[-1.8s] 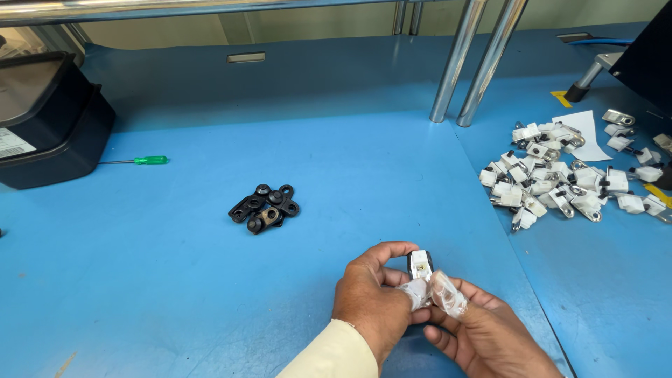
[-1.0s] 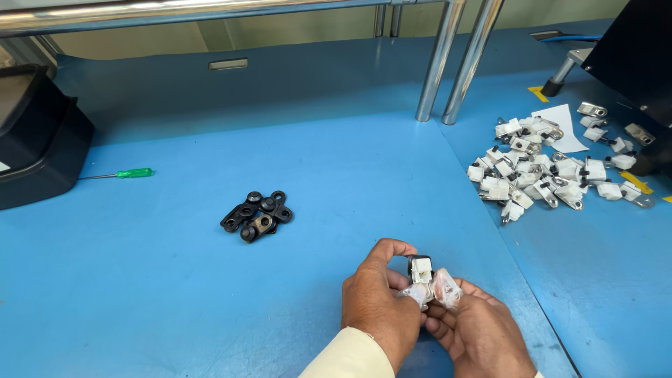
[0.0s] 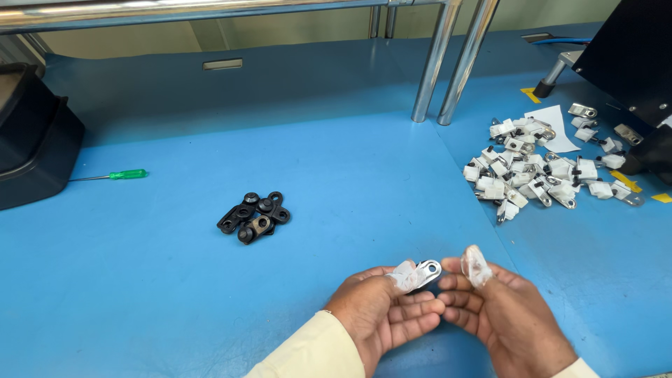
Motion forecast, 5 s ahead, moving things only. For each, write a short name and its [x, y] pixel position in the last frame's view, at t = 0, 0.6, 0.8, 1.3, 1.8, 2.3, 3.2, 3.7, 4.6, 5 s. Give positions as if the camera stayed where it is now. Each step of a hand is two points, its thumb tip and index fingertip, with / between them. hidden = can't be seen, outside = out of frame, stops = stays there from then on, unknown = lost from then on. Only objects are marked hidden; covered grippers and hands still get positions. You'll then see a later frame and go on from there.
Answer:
white switch with black rubber cover: [419, 275] [430, 276] [424, 274] [428, 280] [427, 278] [427, 277] [431, 290] [436, 291] stops
left hand: [408, 271]/[421, 278] [408, 298]/[419, 280] [414, 277]/[421, 281] [416, 290]/[421, 279] [423, 288]/[427, 271] [417, 289]/[420, 274] [423, 295]/[424, 287] [428, 300]/[424, 288] [429, 294]/[429, 289] [435, 301]/[431, 271]
right hand: [463, 256]/[442, 271] [455, 295]/[441, 286] [457, 281]/[438, 289] [448, 280]/[438, 287] [451, 280]/[441, 282] [463, 267]/[443, 284] [456, 264]/[439, 286] [453, 280]/[443, 280] [455, 284]/[443, 278] [460, 275]/[448, 281]

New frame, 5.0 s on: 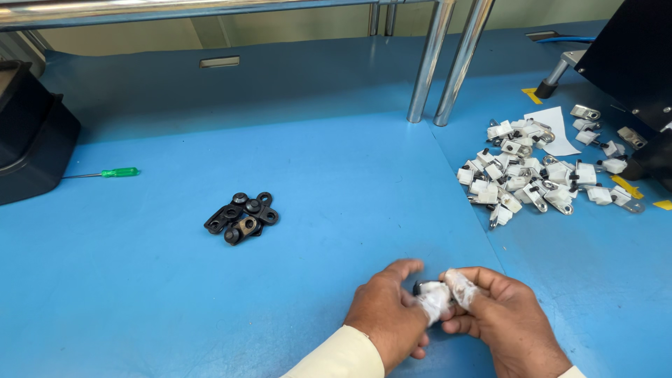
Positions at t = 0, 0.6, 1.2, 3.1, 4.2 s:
white switch with black rubber cover: [432, 292] [434, 282] [423, 269] hidden outside
black rubber cover: [262, 212] [262, 212] [262, 212] [262, 212] [351, 274]
white switch with metal tab: [500, 215] [500, 215] [500, 215] [500, 215] [519, 211]
left hand: [426, 306]/[425, 275] [411, 293]/[429, 267] [406, 282]/[409, 267] [92, 217]/[81, 196] [334, 275]/[349, 265]
right hand: [455, 279]/[443, 285] [459, 271]/[448, 278] [446, 254]/[435, 263] [442, 286]/[436, 277] [533, 215]/[534, 207]

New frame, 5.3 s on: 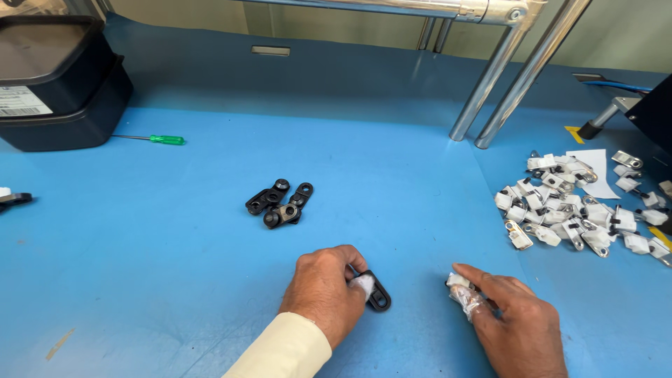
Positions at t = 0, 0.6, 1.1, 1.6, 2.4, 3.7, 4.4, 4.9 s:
black rubber cover: [373, 291] [381, 289] [403, 303] [398, 298] [398, 294] [388, 294] [386, 285] [381, 281]
white switch with metal tab: [459, 281] [437, 281] [413, 289] [405, 293] [407, 281] [398, 284] [398, 282] [392, 274]
left hand: [368, 284]/[362, 277] [369, 285]/[364, 281] [385, 292]/[382, 292] [380, 290]/[384, 287] [390, 299]/[393, 278] [372, 295]/[376, 289] [383, 306]/[387, 302] [396, 295]/[385, 262]
right hand: [465, 298]/[461, 265] [446, 297]/[446, 266] [412, 296]/[419, 269] [418, 308]/[402, 275] [423, 293]/[405, 263] [397, 289]/[395, 262] [406, 277]/[395, 271] [400, 277]/[394, 254]

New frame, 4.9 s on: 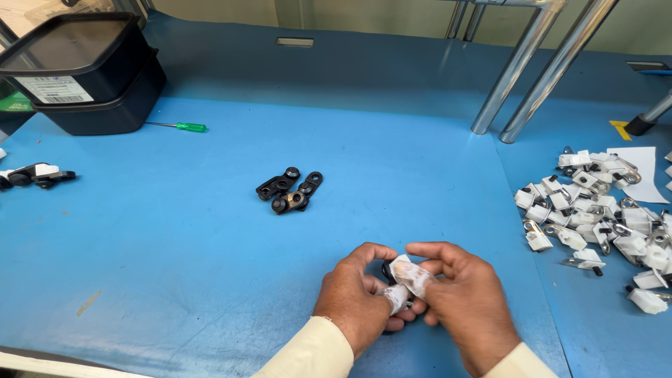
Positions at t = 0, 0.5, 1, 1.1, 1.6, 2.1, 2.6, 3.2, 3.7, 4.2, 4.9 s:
black rubber cover: [393, 277] [406, 280] [404, 283] [403, 281] [403, 286] [407, 285] [408, 290] [405, 292] [404, 289] [418, 288] [430, 291]
white switch with metal tab: [401, 270] [411, 276] [411, 281] [410, 279] [412, 284] [413, 282] [416, 288] [412, 290] [410, 292] [425, 287] [433, 288]
left hand: [405, 292]/[397, 258] [409, 311]/[414, 258] [403, 316]/[409, 264] [400, 315]/[407, 264] [398, 316]/[403, 270] [410, 312]/[409, 265] [421, 318]/[416, 275] [408, 322]/[410, 274] [402, 317]/[412, 273] [425, 304]/[422, 268] [425, 307]/[430, 267]
right hand: [411, 273]/[407, 250] [423, 276]/[426, 297] [430, 282]/[418, 292] [432, 276]/[418, 293] [431, 283]/[417, 295] [431, 281]/[419, 298] [432, 290]/[422, 294] [430, 288]/[420, 306] [445, 306]/[433, 287] [448, 294]/[433, 305] [467, 300]/[441, 298]

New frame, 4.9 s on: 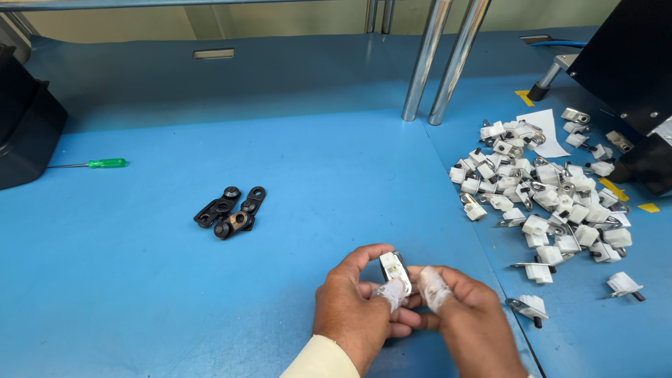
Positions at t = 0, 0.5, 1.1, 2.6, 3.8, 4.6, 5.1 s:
black rubber cover: [393, 273] [396, 274] [414, 295] [418, 282] [416, 290] [412, 282] [414, 282]
white switch with metal tab: [395, 270] [398, 272] [405, 289] [417, 284] [417, 295] [414, 288] [415, 289]
left hand: [390, 289]/[388, 251] [398, 288]/[394, 255] [398, 286]/[396, 281] [397, 302]/[411, 285] [401, 308]/[407, 290] [402, 298]/[412, 277] [406, 296]/[418, 272]
right hand: [426, 273]/[405, 277] [425, 281]/[411, 286] [434, 282]/[420, 289] [440, 290]/[443, 268] [447, 281]/[430, 280] [441, 275]/[430, 282] [442, 282]/[432, 281]

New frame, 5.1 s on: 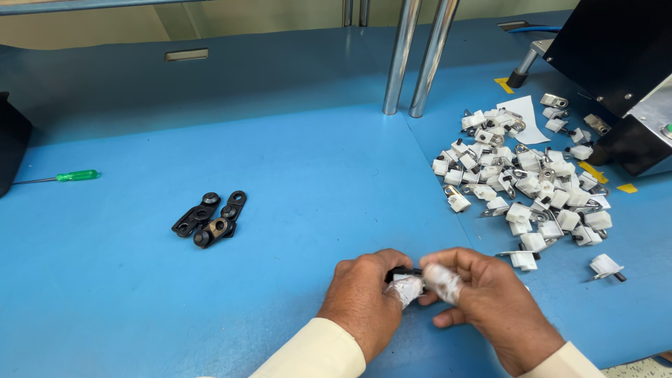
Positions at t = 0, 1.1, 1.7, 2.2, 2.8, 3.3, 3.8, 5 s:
black rubber cover: [404, 275] [410, 278] [421, 280] [411, 274] [403, 269] [367, 251] [364, 253] outside
white switch with metal tab: [406, 282] [416, 279] [417, 275] [409, 267] [407, 260] [362, 252] [362, 259] outside
left hand: [397, 291]/[408, 265] [407, 284]/[418, 267] [407, 265]/[404, 269] [401, 265]/[398, 265] [391, 276]/[400, 256] [367, 264]/[371, 253] [365, 264]/[369, 253] unknown
right hand: [433, 273]/[423, 273] [442, 286]/[431, 272] [453, 257]/[433, 260] [440, 286]/[424, 256] [437, 259]/[422, 256] [418, 213]/[399, 226] [407, 252]/[401, 242] [370, 275]/[365, 262]

